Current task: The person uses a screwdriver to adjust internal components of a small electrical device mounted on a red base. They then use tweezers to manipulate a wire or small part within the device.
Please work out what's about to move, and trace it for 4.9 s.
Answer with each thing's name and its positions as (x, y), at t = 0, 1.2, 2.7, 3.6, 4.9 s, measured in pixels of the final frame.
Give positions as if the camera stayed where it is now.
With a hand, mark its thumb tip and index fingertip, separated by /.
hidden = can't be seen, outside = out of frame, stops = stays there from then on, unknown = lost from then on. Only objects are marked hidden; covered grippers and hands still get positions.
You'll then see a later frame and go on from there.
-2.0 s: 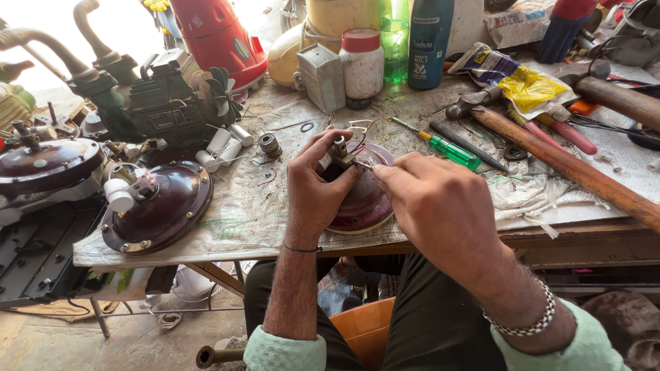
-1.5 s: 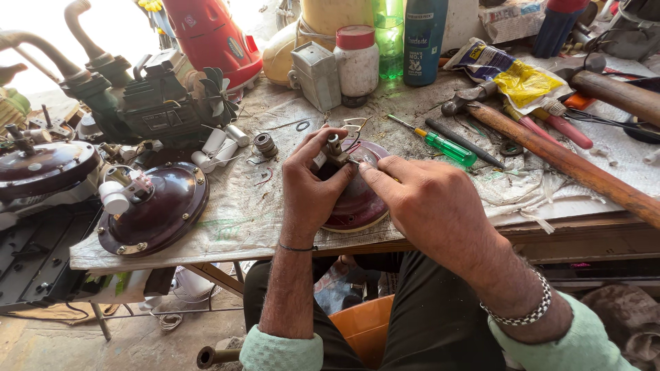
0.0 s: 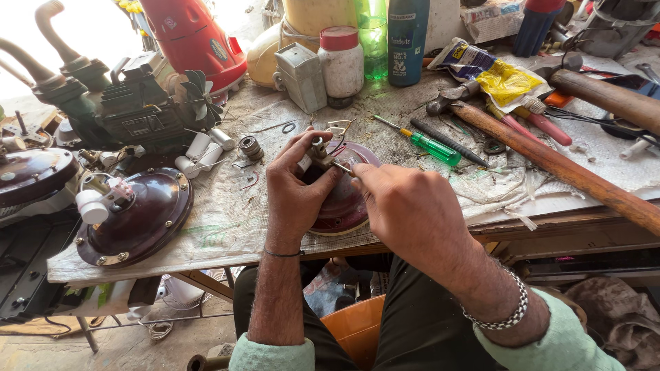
orange-handled screwdriver: (361, 177) (376, 180) (362, 184) stops
left hand: (339, 170)/(330, 136) (338, 178)/(327, 132) (335, 176)/(320, 136) stops
right hand: (363, 189)/(361, 171) (383, 193)/(374, 171) (352, 194)/(359, 172) (354, 196)/(355, 170) (355, 190)/(361, 171)

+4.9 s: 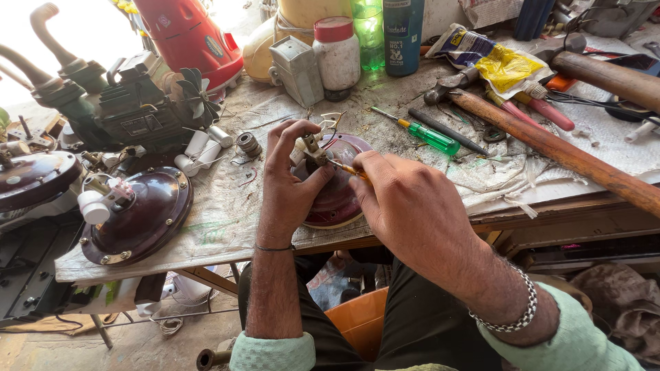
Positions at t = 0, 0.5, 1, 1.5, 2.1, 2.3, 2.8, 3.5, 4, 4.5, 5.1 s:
orange-handled screwdriver: (359, 173) (357, 175) (356, 174) (367, 172) (381, 140) (381, 145) (379, 143) (376, 140) (377, 142) (361, 164) (374, 159)
left hand: (333, 170)/(317, 130) (333, 171)/(317, 130) (334, 171)/(318, 131) (338, 170)/(320, 131) (340, 171)/(320, 126) (346, 166)/(320, 128) (335, 145)/(318, 126) (328, 143)/(318, 126) (336, 152)/(318, 122) (334, 164)/(329, 157) (323, 178)/(301, 126)
right hand: (353, 184)/(359, 164) (361, 191)/(355, 166) (357, 186)/(357, 165) (365, 184)/(361, 160) (351, 153)/(343, 124) (353, 154)/(350, 133) (358, 151)/(356, 129) (349, 159)/(347, 148) (347, 159)/(358, 145) (343, 168)/(342, 151) (344, 165)/(340, 156)

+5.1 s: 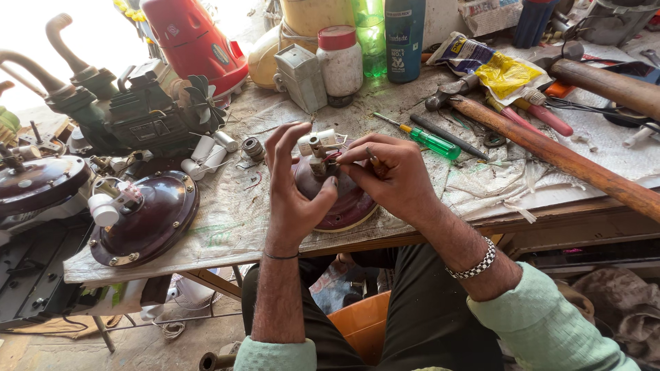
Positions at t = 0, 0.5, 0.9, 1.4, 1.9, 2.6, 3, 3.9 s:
orange-handled screwdriver: (376, 164) (369, 168) (367, 169) (358, 171) (372, 162) (370, 154) (384, 176) (369, 178)
left hand: (326, 182)/(305, 131) (324, 180)/(325, 129) (326, 179)/(325, 130) (325, 179)/(325, 130) (334, 177)/(337, 116) (340, 183)/(349, 139) (342, 178)/(350, 145) (338, 175)/(350, 145)
right hand: (347, 169)/(343, 160) (341, 172)/(350, 149) (341, 169)/(354, 148) (338, 169)/(349, 147) (343, 156)/(358, 139) (346, 163)/(348, 148) (379, 183)/(383, 158) (365, 192)/(363, 168)

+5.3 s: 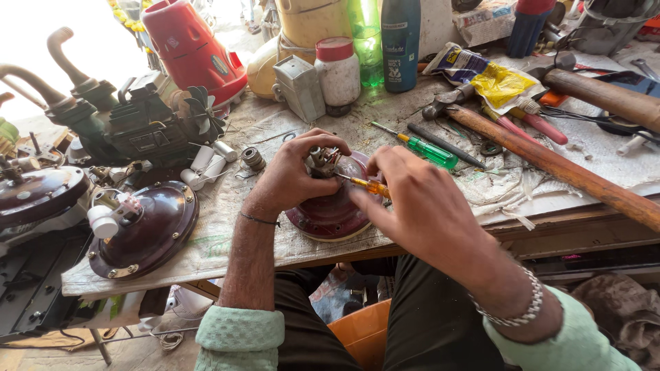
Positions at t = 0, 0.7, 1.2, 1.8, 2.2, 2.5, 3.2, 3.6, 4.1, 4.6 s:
orange-handled screwdriver: (369, 185) (364, 181) (364, 182) (360, 181) (373, 185) (367, 184) (360, 180) (363, 181) (359, 180) (356, 181)
right hand: (352, 192)/(372, 177) (365, 190)/(371, 179) (370, 195)/(368, 178) (378, 197)/(359, 177) (364, 190)/(364, 176) (373, 201)/(355, 184) (362, 197)/(361, 185) (360, 184)/(355, 170) (374, 199)/(357, 178) (374, 199)/(354, 178)

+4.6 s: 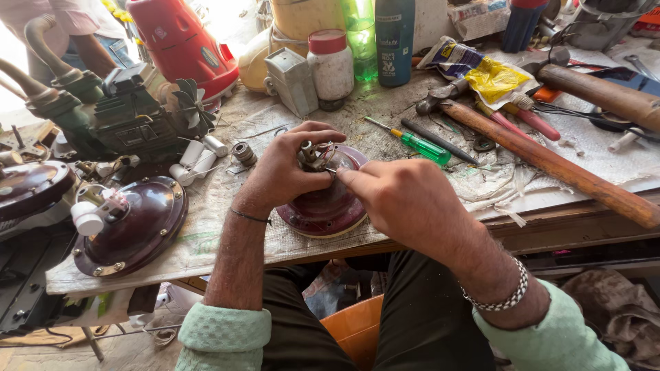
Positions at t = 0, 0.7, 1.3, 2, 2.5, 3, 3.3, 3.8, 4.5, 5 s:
orange-handled screwdriver: (349, 176) (386, 165) (376, 149) (364, 157) (365, 151) (372, 148) (369, 152) (369, 157) (357, 161) (375, 148)
left hand: (330, 179)/(343, 138) (306, 192)/(292, 141) (298, 175)/(298, 146) (324, 142)/(327, 128) (322, 148)/(322, 145) (324, 156)/(328, 147) (331, 149)/(320, 143) (341, 160)/(328, 152) (336, 153)/(331, 145) (344, 156)/(345, 145)
right hand: (366, 194)/(346, 173) (376, 174)/(371, 151) (366, 159)/(366, 136) (343, 161)/(341, 142) (345, 167)/(340, 140) (343, 162)/(342, 149) (346, 160)/(340, 148) (346, 162)/(343, 150) (343, 162)/(344, 151) (349, 149)/(353, 148)

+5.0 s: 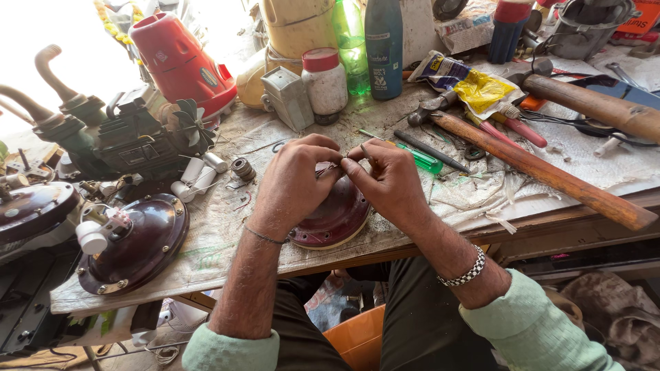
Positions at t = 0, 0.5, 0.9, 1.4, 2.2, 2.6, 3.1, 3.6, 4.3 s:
orange-handled screwdriver: (370, 160) (369, 165) (374, 159) (363, 168) (361, 197) (356, 197) (352, 196) stops
left hand: (340, 169)/(341, 158) (339, 171)/(342, 163) (339, 170)/(343, 166) (336, 173)/(344, 166) (340, 196)/(321, 153) (330, 189)/(316, 156) (330, 193)/(315, 156) stops
right hand: (345, 162)/(349, 160) (354, 166)/(354, 157) (354, 161)/(364, 161) (361, 163)/(353, 153) (368, 210)/(357, 179) (358, 212)/(353, 189) (358, 209)/(350, 188) (350, 210)/(354, 194) (352, 215)/(346, 192)

